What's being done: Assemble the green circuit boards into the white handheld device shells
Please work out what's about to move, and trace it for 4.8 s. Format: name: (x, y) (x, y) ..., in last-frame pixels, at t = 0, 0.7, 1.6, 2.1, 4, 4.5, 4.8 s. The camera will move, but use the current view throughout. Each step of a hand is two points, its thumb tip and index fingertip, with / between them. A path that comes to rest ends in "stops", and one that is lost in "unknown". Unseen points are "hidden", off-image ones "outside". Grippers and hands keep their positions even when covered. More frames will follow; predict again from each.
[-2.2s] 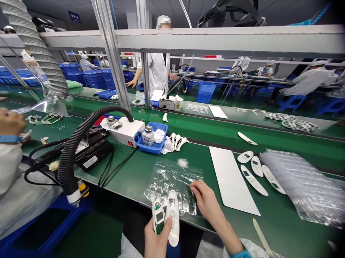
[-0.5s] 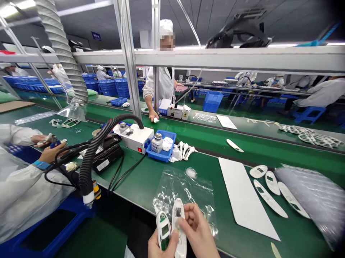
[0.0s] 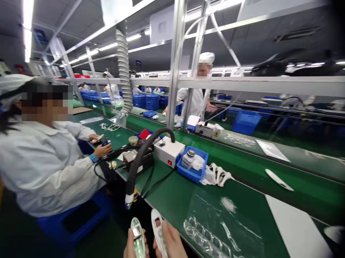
white device body with green circuit board: (138, 238) (113, 236) outside outside hidden hidden hidden
white front shell cover: (158, 231) (124, 226) outside outside hidden hidden hidden
white front shell cover: (279, 180) (279, 180) (279, 180) (279, 180) (218, 150) outside outside
left hand: (128, 223)/(140, 229) (111, 220)/(121, 232) (137, 242)/(148, 239) (153, 248)/(158, 243) unknown
right hand: (163, 218)/(155, 225) (127, 210)/(122, 224) (177, 253)/(163, 255) outside (217, 152)/(219, 151) outside outside

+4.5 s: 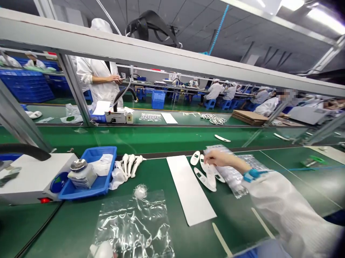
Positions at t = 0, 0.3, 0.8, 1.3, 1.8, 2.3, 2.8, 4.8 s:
white device body with green circuit board: hidden hidden outside outside (203, 223) (195, 241) outside (139, 132)
white front shell cover: hidden hidden outside outside (184, 213) (184, 234) (179, 246) hidden
white front shell cover: (210, 174) (218, 185) stops
right hand: (208, 163)/(206, 166) (216, 170)/(208, 169) (157, 233)/(155, 243) (199, 208)/(197, 212) (195, 214)/(197, 219) (193, 223)/(198, 233) (181, 222)/(183, 231) (148, 137)/(148, 137)

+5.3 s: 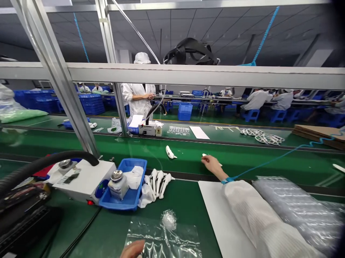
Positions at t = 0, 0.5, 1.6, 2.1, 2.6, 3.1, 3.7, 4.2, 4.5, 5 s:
white front shell cover: (211, 159) (211, 159) (211, 159) (211, 159) (179, 158) (176, 157) outside hidden hidden hidden
white device body with green circuit board: (165, 184) (166, 188) (166, 254) (148, 244) (158, 194) (130, 230) outside outside outside outside
right hand: (200, 160)/(200, 159) (176, 186)/(171, 185) outside (178, 211)/(181, 217) (182, 165)/(183, 163) (184, 159)/(181, 159) outside outside outside outside

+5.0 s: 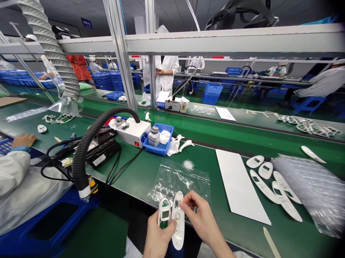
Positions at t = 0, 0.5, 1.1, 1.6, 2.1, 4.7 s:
white front shell cover: (178, 220) (173, 224) (140, 230) (46, 234) (34, 242) hidden
white device body with green circuit board: (164, 214) (163, 216) (149, 220) (74, 233) (73, 232) hidden
left hand: (177, 218)/(175, 218) (175, 222)/(172, 222) (161, 221)/(159, 211) (65, 221)/(84, 221) (65, 219)/(86, 218) unknown
right hand: (180, 201)/(186, 209) (177, 207)/(185, 211) (158, 216)/(158, 217) (90, 201)/(87, 220) (86, 204)/(85, 217) (240, 207)/(231, 201)

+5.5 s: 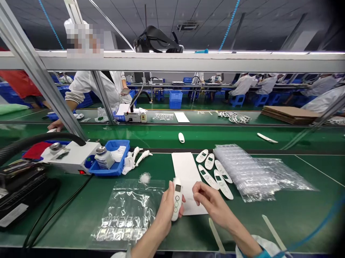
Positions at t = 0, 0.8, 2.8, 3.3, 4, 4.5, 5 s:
white front shell cover: (177, 199) (161, 217) hidden hidden hidden hidden hidden
white device body with green circuit board: (176, 199) (161, 217) (151, 121) stops
white front shell cover: (182, 138) (182, 138) (182, 138) (182, 138) (137, 147) (165, 166) (165, 165)
left hand: (172, 182)/(184, 199) (154, 198)/(167, 212) unknown
right hand: (193, 191)/(196, 198) (163, 198)/(164, 206) (150, 119)/(151, 119) (149, 127)/(149, 128) (148, 144)/(148, 146) (173, 160)/(173, 160) (154, 152)/(153, 157)

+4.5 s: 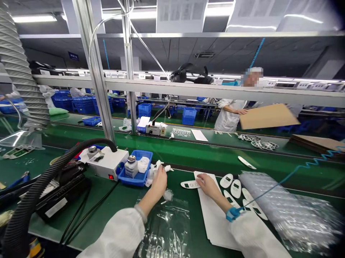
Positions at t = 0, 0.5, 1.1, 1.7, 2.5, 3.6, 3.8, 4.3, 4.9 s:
white device body with green circuit board: (166, 170) (173, 172) (165, 182) (145, 185) (162, 167) (156, 179) (151, 184) (141, 200) (150, 229)
white front shell cover: (247, 163) (247, 163) (247, 163) (247, 163) (247, 163) (247, 163) (199, 149) (212, 170) (220, 182)
brown cardboard sheet: (268, 116) (268, 116) (268, 116) (268, 116) (189, 152) (175, 150) stops
left hand: (169, 176)/(169, 169) (173, 177)/(173, 171) (170, 186)/(166, 183) (153, 186)/(149, 186) (158, 168)/(160, 166) (149, 182)/(156, 176) (150, 184)/(154, 179) (155, 196)/(150, 196) (159, 220)/(159, 216)
right hand: (198, 179)/(197, 179) (181, 168)/(178, 172) (169, 180)/(174, 188) (182, 167)/(186, 173) (206, 156)/(208, 156) (189, 156)/(191, 155) (197, 156)/(199, 153) (217, 170)/(214, 173) (192, 202)/(188, 204)

